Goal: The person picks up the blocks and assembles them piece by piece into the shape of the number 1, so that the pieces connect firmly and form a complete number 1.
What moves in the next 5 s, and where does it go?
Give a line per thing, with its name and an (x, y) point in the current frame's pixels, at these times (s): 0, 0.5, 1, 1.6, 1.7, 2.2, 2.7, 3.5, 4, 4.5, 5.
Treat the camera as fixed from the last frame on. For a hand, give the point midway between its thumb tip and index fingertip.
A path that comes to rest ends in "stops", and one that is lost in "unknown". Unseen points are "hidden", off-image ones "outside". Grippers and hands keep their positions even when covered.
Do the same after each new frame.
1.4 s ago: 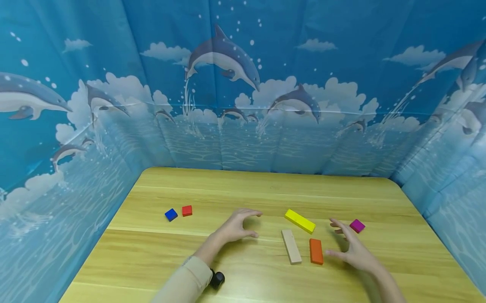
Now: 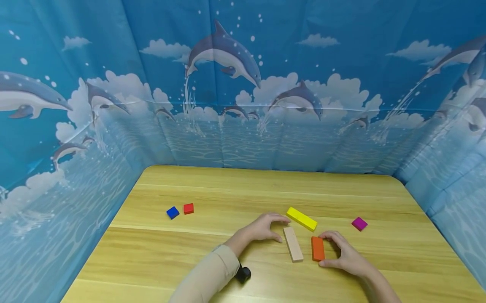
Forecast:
beige wooden block: (293, 244) (293, 244) (292, 245) (293, 248) (293, 248) (291, 246) (280, 244) (268, 256) (267, 262) stops
left hand: (294, 231) (297, 233) (296, 235) (293, 238) (292, 238) (288, 239) (277, 240) (265, 254) (264, 260) stops

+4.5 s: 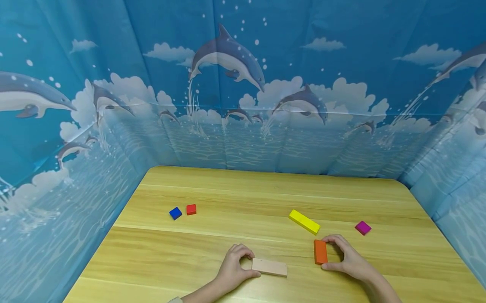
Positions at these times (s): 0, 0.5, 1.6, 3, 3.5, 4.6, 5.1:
orange rectangular block: (320, 252) (321, 252) (306, 240) (272, 243) (273, 244) (271, 249) (271, 249)
right hand: (329, 253) (328, 253) (314, 241) (281, 244) stops

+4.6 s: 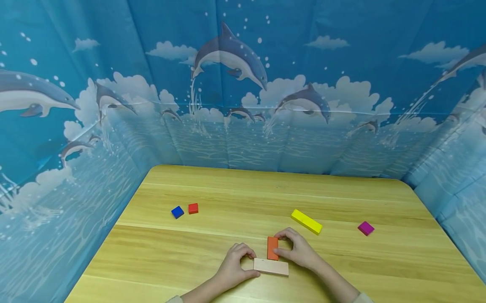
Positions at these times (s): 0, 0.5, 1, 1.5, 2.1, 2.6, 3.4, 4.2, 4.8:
right hand: (281, 244) (280, 245) (287, 235) (312, 223) (315, 222) (316, 226) (310, 225) stops

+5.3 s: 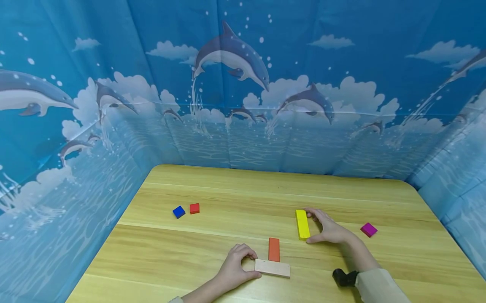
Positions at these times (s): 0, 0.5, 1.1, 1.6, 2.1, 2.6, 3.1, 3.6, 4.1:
long yellow block: (303, 225) (302, 223) (290, 220) (279, 220) (277, 222) (277, 223) stops
right hand: (312, 224) (312, 222) (300, 219) (289, 220) (285, 221) (286, 218) (285, 220) stops

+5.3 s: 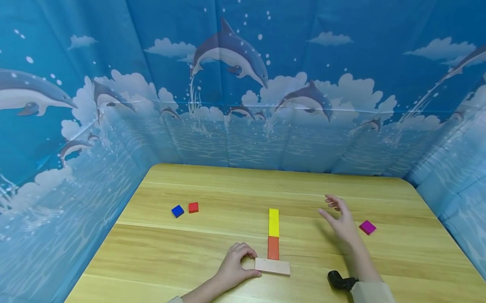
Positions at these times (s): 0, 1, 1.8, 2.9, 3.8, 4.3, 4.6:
magenta square block: (368, 227) (368, 227) (368, 227) (368, 226) (346, 206) (319, 199) (305, 198)
right hand: (330, 202) (382, 220) (380, 226) (380, 228) (357, 208) (329, 200) (315, 198)

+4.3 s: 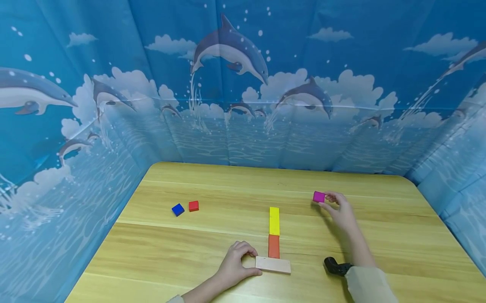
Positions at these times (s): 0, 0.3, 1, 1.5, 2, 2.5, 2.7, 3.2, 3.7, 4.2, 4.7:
magenta square block: (319, 197) (305, 196) (282, 199) (276, 202) stops
left hand: (268, 265) (267, 266) (267, 268) (268, 267) (268, 267) (268, 268) (268, 269) (259, 248) (226, 219) (190, 207) (178, 209)
right hand: (329, 198) (316, 196) (292, 199) (286, 201) stops

